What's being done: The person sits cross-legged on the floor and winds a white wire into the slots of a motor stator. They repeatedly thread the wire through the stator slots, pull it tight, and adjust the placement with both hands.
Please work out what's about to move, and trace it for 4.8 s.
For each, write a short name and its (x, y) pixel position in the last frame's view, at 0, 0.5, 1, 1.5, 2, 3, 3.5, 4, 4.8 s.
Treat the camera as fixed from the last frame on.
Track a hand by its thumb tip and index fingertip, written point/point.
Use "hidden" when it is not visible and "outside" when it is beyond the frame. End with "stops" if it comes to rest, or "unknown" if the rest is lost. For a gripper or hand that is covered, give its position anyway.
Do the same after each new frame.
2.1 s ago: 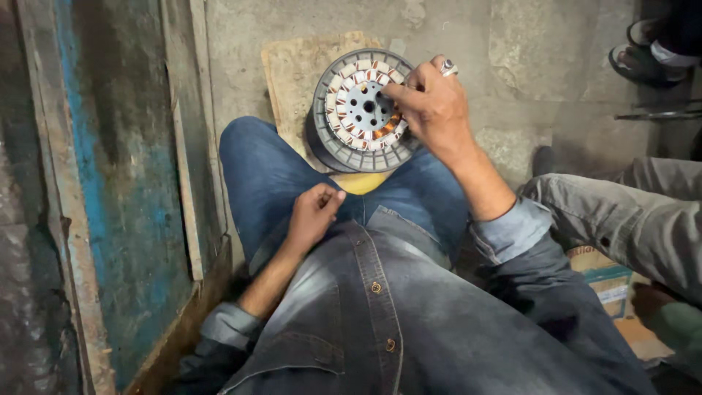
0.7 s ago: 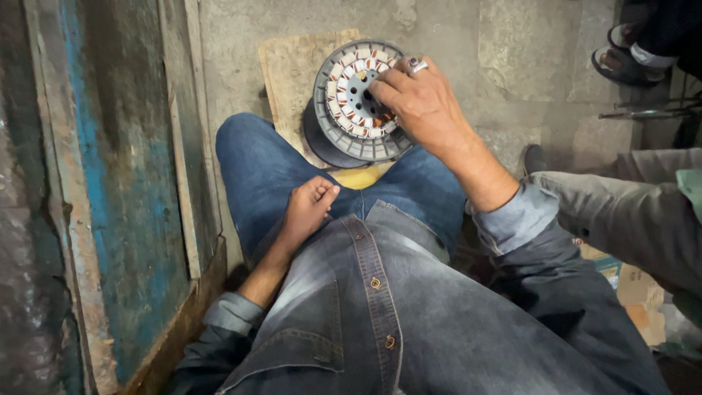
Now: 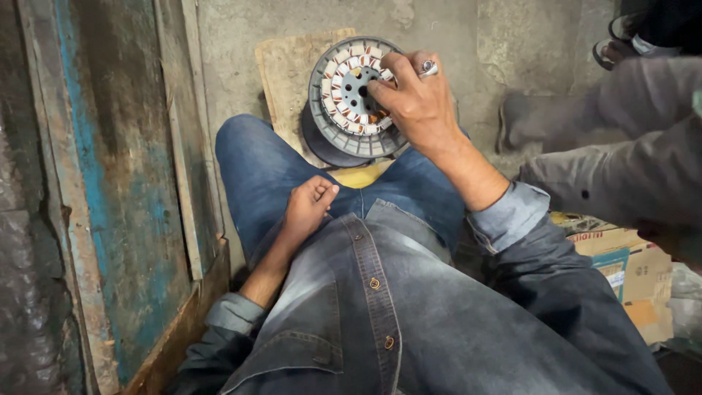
left hand: (336, 187)/(334, 192) (337, 187)/(334, 191) (336, 186)/(333, 191) (336, 185)/(333, 189) (334, 184)/(332, 190) (378, 99)/(371, 94) (376, 110)/(364, 129) (378, 145)/(375, 126) (371, 152)/(373, 129)
right hand: (383, 91)/(373, 83) (380, 101)/(370, 90) (386, 100)/(374, 88) (379, 106)/(367, 94) (383, 109)/(371, 98) (396, 100)/(392, 91) (402, 104)/(404, 97) (403, 91)/(399, 82) (400, 102)/(392, 91)

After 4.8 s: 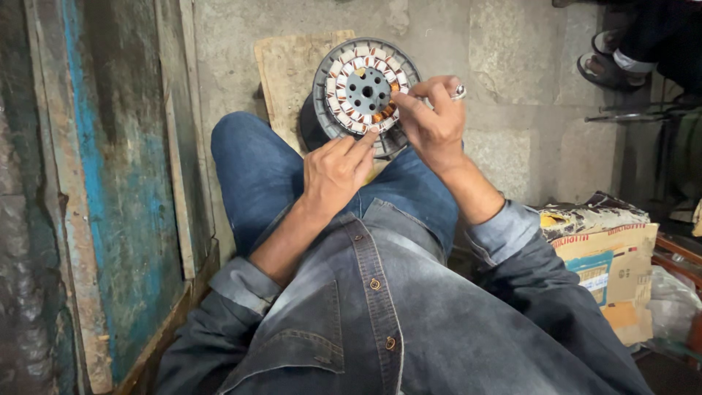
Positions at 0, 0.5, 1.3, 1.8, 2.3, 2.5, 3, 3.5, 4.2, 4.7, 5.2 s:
white wire: (387, 125) (387, 125) hidden hidden hidden hidden hidden hidden (386, 133) (384, 121) (384, 141)
left hand: (373, 151)/(376, 128) (373, 152)/(376, 129) (377, 143)/(376, 124) (373, 141)/(373, 125) (370, 140)/(370, 128) (370, 140)/(371, 129) (370, 139)/(372, 127) (375, 143)/(374, 129) (376, 127)/(374, 121) (374, 115)/(372, 111) (383, 92)/(382, 65)
right hand: (403, 102)/(396, 90) (401, 96)/(394, 87) (387, 81)/(382, 85) (386, 94)/(373, 93) (381, 89)/(367, 86) (380, 97)/(368, 93) (391, 97)/(378, 94) (384, 114)/(372, 113) (388, 139)/(397, 126) (386, 136)/(387, 130) (418, 184)/(419, 190)

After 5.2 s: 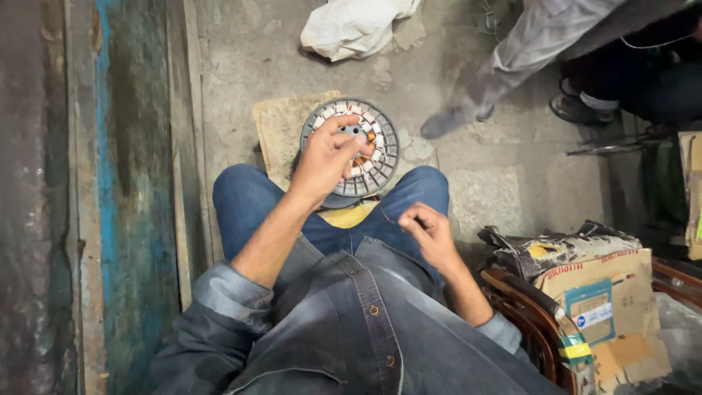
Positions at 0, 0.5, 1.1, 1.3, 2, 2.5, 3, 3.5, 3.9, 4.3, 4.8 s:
white wire: (365, 181) (389, 207) (359, 187) (355, 185) (360, 190) (366, 185) (352, 221) (353, 221) (395, 182) (390, 172) (389, 158)
left hand: (361, 140)/(360, 118) (351, 151)/(351, 138) (376, 215)/(363, 216) (363, 209)/(349, 216) (371, 229)/(363, 228) (377, 197)/(372, 201) (360, 188)/(358, 183) (367, 182)/(367, 188) (370, 181)/(365, 182) (368, 174)/(362, 171) (392, 201)/(388, 177)
right hand: (404, 220)/(405, 225) (427, 265)/(428, 272) (416, 262)/(419, 263) (416, 251)/(421, 257) (393, 210)/(390, 213) (382, 194)/(381, 185) (374, 209)/(381, 199) (375, 204)/(381, 199) (394, 172)/(400, 168) (402, 154)/(404, 152) (395, 144)/(394, 140)

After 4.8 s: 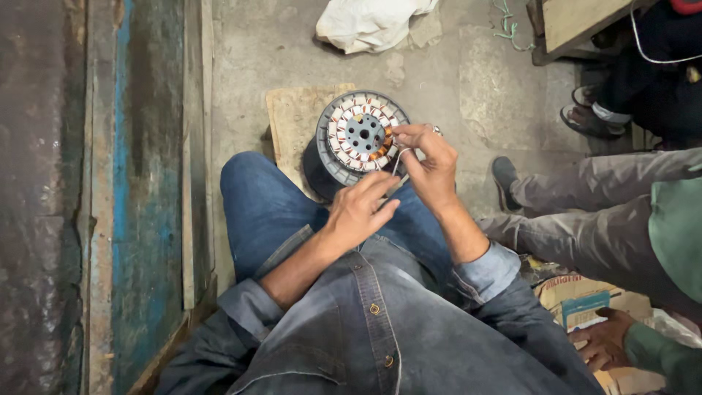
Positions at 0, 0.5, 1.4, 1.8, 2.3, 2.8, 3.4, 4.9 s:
white wire: (398, 159) (391, 158) (376, 121) (368, 131) (374, 163) (373, 169) (365, 149) (381, 184)
left hand: (398, 203)/(396, 178) (379, 199)/(376, 179) (367, 152)/(367, 135) (372, 169)/(368, 147) (381, 179)/(378, 171) (368, 177)/(370, 170) (362, 159)/(358, 141) (387, 196)/(385, 191)
right hand: (405, 146)/(405, 142) (399, 144)/(399, 142) (381, 119)/(379, 114) (378, 136)/(373, 133) (374, 151)/(374, 151) (378, 173)/(379, 159) (381, 190)/(382, 185) (409, 164)/(408, 157)

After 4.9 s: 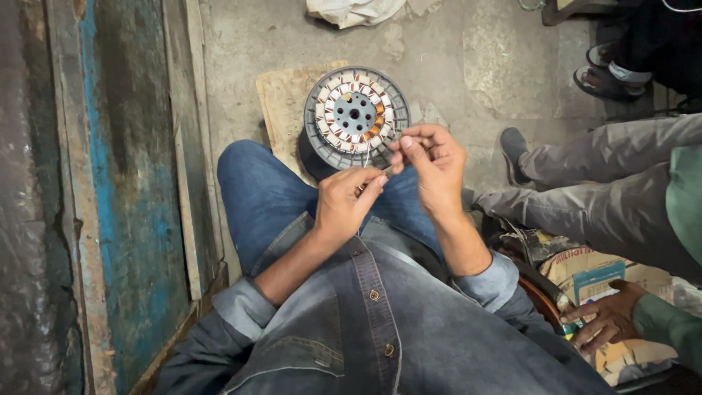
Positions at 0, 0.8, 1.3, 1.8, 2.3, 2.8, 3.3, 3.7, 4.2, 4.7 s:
white wire: (375, 167) (388, 160) (386, 164) (389, 158) (390, 151) (388, 149) (373, 155) (381, 145) (370, 131) (369, 125)
left hand: (382, 179)/(380, 174) (368, 142)/(359, 130) (371, 134)/(362, 137) (384, 166)/(379, 141) (386, 175)/(384, 162) (372, 162)/(367, 146) (361, 130)/(361, 119) (359, 140)/(360, 132) (355, 148)/(350, 138) (368, 153)/(364, 142)
right hand: (404, 143)/(402, 137) (389, 137)/(388, 131) (387, 139)/(391, 133) (390, 127)/(390, 116) (391, 123)/(383, 113) (393, 119)/(384, 114) (390, 122)/(379, 116) (370, 133)/(369, 122) (360, 123)/(360, 116) (367, 116)/(367, 110)

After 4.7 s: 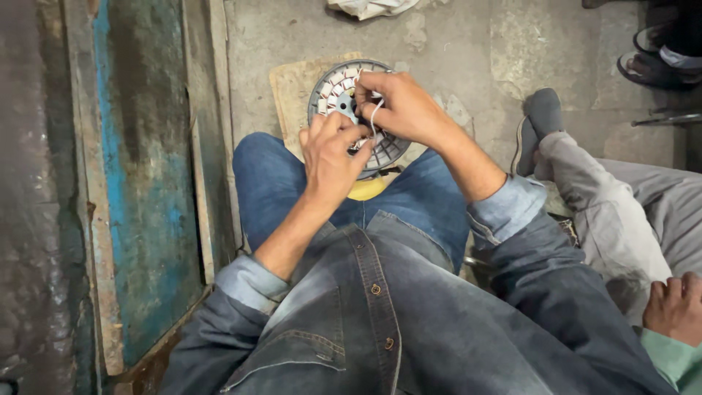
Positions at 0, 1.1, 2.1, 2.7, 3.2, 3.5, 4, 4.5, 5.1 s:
white wire: (373, 116) (397, 114) (390, 116) (390, 138) (394, 140) (392, 150) (384, 152) (392, 147) (399, 127)
left hand: (372, 145)/(367, 133) (357, 140)/(353, 136) (375, 116)/(367, 108) (371, 114)/(368, 108) (373, 137)/(376, 137) (365, 160)/(370, 155) (367, 156)/(366, 150) (373, 146)/(368, 155) (375, 154)/(378, 135)
right hand: (371, 108)/(371, 101) (386, 110)/(384, 111) (388, 107)/(386, 105) (389, 127)/(388, 121) (396, 125)/(396, 118) (396, 138)/(395, 127) (398, 156)/(395, 144) (405, 122)/(401, 115) (397, 93)/(392, 86)

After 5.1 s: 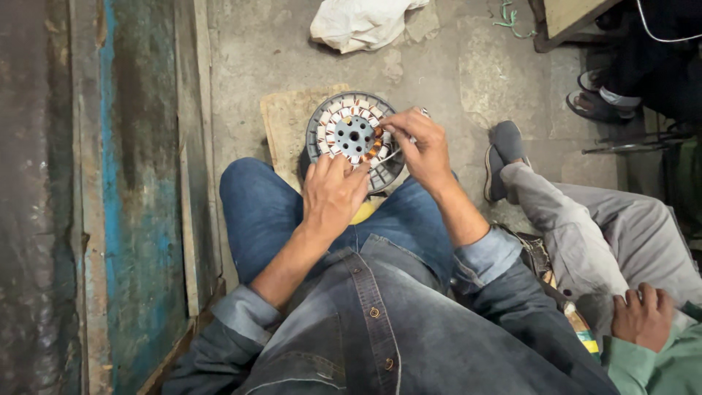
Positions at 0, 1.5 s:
white wire: (389, 156) (368, 163)
right hand: (387, 125)/(383, 119) (364, 147)/(363, 142)

